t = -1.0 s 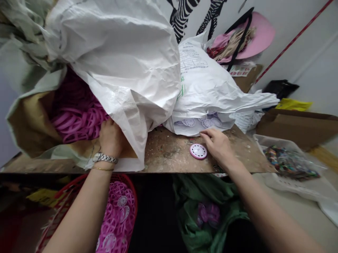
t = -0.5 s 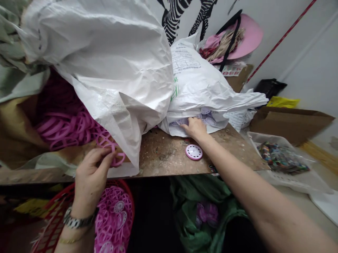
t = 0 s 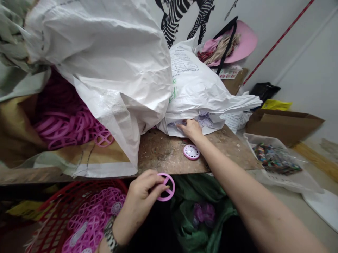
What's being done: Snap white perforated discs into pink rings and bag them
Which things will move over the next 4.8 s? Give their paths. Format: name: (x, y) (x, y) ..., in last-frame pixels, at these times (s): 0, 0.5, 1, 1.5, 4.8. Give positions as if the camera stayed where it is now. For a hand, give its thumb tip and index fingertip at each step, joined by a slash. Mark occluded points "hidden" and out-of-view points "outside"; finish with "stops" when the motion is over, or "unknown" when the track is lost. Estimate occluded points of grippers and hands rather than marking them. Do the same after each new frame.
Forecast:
red plastic basket: (82, 219) (82, 219) (82, 219) (82, 219) (78, 246)
pink spoked ring: (164, 187) (167, 155) (169, 154) (176, 163) (212, 152)
white perforated disc: hidden (187, 133) (178, 156) (175, 164) hidden
left hand: (166, 182)/(167, 185) (169, 157)/(167, 153) (173, 163)/(172, 154) (176, 168)/(173, 158) (139, 227)/(134, 218)
right hand: (178, 124)/(184, 122) (186, 128)/(190, 130) (179, 150)/(182, 153) (177, 160)/(180, 155) unknown

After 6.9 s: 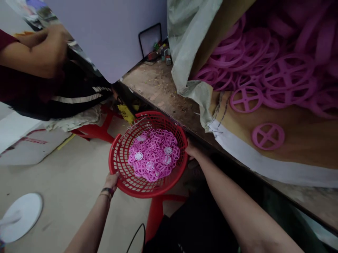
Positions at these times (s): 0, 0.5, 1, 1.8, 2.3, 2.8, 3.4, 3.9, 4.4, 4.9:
red plastic basket: (149, 155) (163, 161) (161, 163) (183, 184) stops
pink spoked ring: (268, 136) (268, 136) (268, 136) (268, 136) hidden hidden outside outside outside outside
left hand: (122, 167)/(123, 167) (134, 182)/(132, 176) (135, 182)/(133, 177) (173, 173)/(173, 160) (303, 151)/(292, 133) (297, 152)/(299, 129) outside unknown

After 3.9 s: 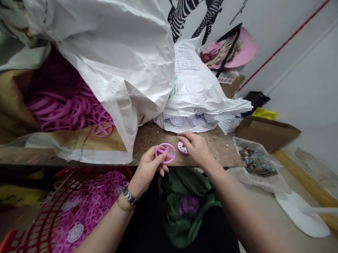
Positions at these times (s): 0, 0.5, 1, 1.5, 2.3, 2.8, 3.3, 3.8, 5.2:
pink spoked ring: (165, 153) (162, 150) (161, 150) (177, 161) (184, 171) (183, 175) (192, 187) hidden hidden
white perforated disc: hidden (176, 121) (182, 131) (179, 159) (185, 174) (185, 179) (193, 188) hidden hidden
left hand: (168, 153)/(167, 150) (165, 150)/(162, 145) (164, 151)/(164, 148) (175, 159)/(179, 157) (187, 173)/(190, 168) (186, 172)/(187, 177) (195, 190)/(195, 180) (193, 155)/(190, 139) (198, 194)/(205, 192)
right hand: (179, 137)/(176, 137) (175, 124)/(181, 119) (183, 127)/(184, 129) (192, 161)/(180, 160) (188, 171)/(186, 169) (188, 174)/(186, 175) (197, 182)/(195, 185) (215, 161)/(213, 154) (213, 140)/(208, 137)

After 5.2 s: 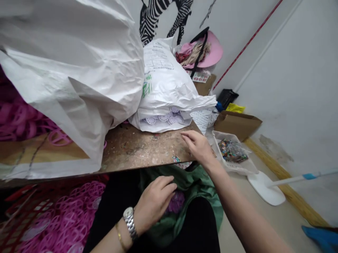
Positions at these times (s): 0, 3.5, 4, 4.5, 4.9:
right hand: (183, 136)/(179, 134) (157, 108)/(155, 99) (180, 109)/(181, 97) (202, 102)/(198, 104) (204, 106)/(197, 107)

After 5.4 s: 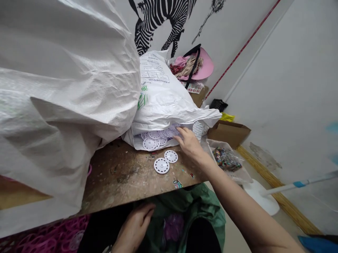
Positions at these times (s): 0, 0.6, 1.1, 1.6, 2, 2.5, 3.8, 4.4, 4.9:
pink spoked ring: hidden (20, 171) (20, 171) (20, 171) (20, 171) (18, 178) (133, 234) (127, 232) (129, 229)
white perforated disc: hidden hidden (163, 166) (161, 200) (163, 202) (138, 231) (135, 232) (129, 232) (131, 229)
large white and brown sack of pink rings: (58, 97) (58, 97) (58, 97) (58, 97) (58, 97) (58, 97) (58, 97) outside hidden
left hand: (151, 210)/(158, 207) (152, 217)/(159, 215) (151, 188)/(154, 181) (153, 205)/(151, 206) (13, 215)/(2, 193) (28, 182)/outside (70, 209)/(47, 192) (114, 173)/(114, 170) (103, 238)/(102, 207)
right hand: (175, 135)/(175, 127) (175, 142)/(166, 135) (174, 166)/(160, 157) (163, 202)/(159, 187) (165, 201)/(162, 196) (142, 229)/(141, 223) (138, 233)/(142, 218) (131, 233)/(137, 218) (134, 229)/(140, 218)

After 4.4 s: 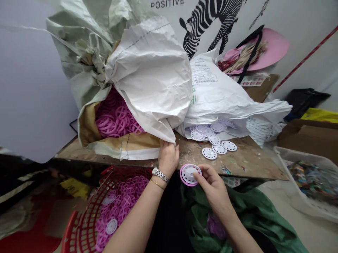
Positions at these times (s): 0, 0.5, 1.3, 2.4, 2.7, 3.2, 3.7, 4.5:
pink spoked ring: (190, 175) (191, 173) (190, 174) (218, 211) hidden hidden hidden hidden
white perforated disc: (191, 174) (193, 172) (190, 177) (218, 212) hidden hidden hidden hidden
large white and brown sack of pink rings: (132, 86) (140, 104) stops
left hand: (177, 145)/(176, 143) (179, 170)/(176, 156) (189, 174)/(191, 176) (162, 154)/(162, 148) (161, 149)/(162, 148) (163, 156)/(162, 157) (163, 161)/(164, 162) (165, 158)/(157, 146)
right hand: (194, 172)/(195, 170) (196, 170)/(198, 169) (193, 173)/(191, 174) (219, 209)/(216, 206) (218, 204)/(213, 196) (210, 162)/(205, 158) (205, 157)/(208, 155) (205, 158)/(212, 151)

